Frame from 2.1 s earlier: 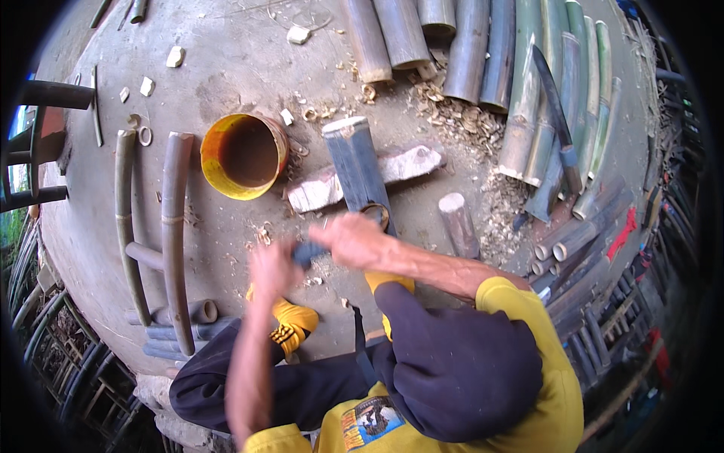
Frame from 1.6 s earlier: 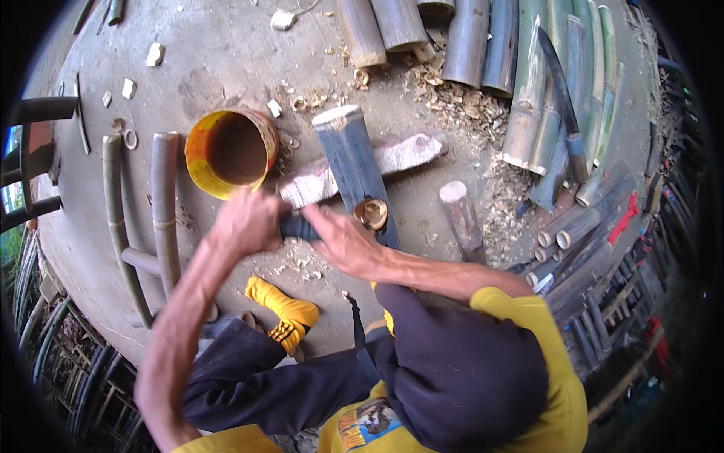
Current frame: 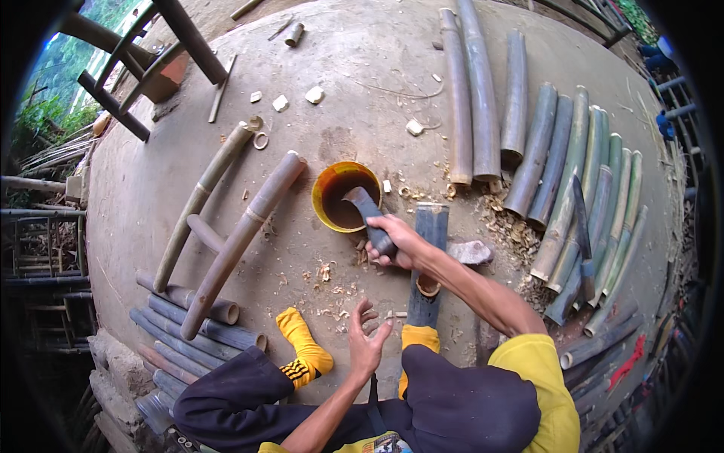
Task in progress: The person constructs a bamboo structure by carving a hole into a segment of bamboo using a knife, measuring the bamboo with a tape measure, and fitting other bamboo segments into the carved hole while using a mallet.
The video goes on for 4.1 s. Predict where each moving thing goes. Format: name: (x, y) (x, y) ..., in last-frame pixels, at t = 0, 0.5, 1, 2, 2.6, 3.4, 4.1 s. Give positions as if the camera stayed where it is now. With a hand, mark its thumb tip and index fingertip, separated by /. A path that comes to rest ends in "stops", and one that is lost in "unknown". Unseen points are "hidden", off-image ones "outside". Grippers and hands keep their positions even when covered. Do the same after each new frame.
carving knife with dark wrapped handle: (372, 221) (440, 332) (458, 282) (466, 291) (458, 309) (448, 311) (456, 302)
left hand: (391, 324)/(366, 299) (444, 315)/(438, 317) (444, 276)/(453, 272) (457, 287)/(466, 285) (452, 296)/(464, 300) (450, 319)/(444, 318) (459, 292)/(464, 302)
right hand: (368, 223)/(372, 226) (442, 354)/(450, 333) (484, 283)/(479, 266) (500, 286)/(493, 277) (486, 322)/(483, 300) (451, 335)/(466, 321) (482, 324)/(482, 314)

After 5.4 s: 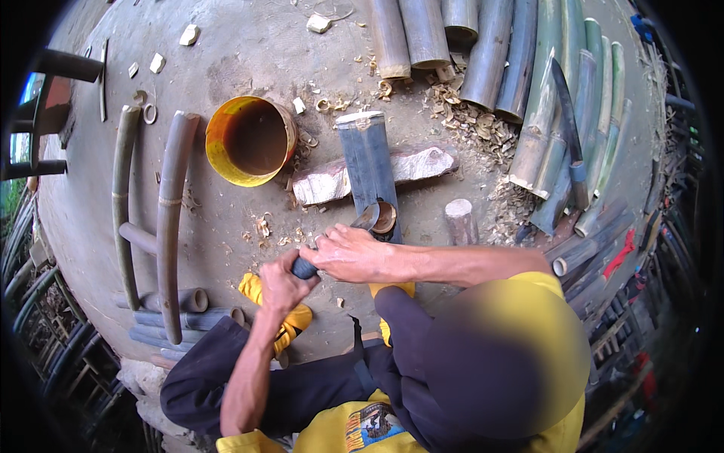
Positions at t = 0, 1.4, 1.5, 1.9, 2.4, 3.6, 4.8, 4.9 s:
carving knife with dark wrapped handle: (330, 247) (326, 251) (321, 239) (326, 253) (369, 278) (340, 193) (340, 205) (318, 261)
left hand: (313, 274)/(302, 262) (296, 271)/(296, 253) (281, 239)/(282, 228) (299, 275)/(291, 258) (379, 307)/(361, 296) (291, 175)/(301, 165) (307, 220)/(303, 201) (317, 297)/(306, 285)
right hand: (323, 261)/(312, 247) (320, 263)/(308, 236) (318, 254)/(305, 221) (326, 266)/(312, 244) (371, 297)/(369, 293) (317, 201)/(327, 164) (337, 225)/(333, 203) (352, 279)/(348, 235)

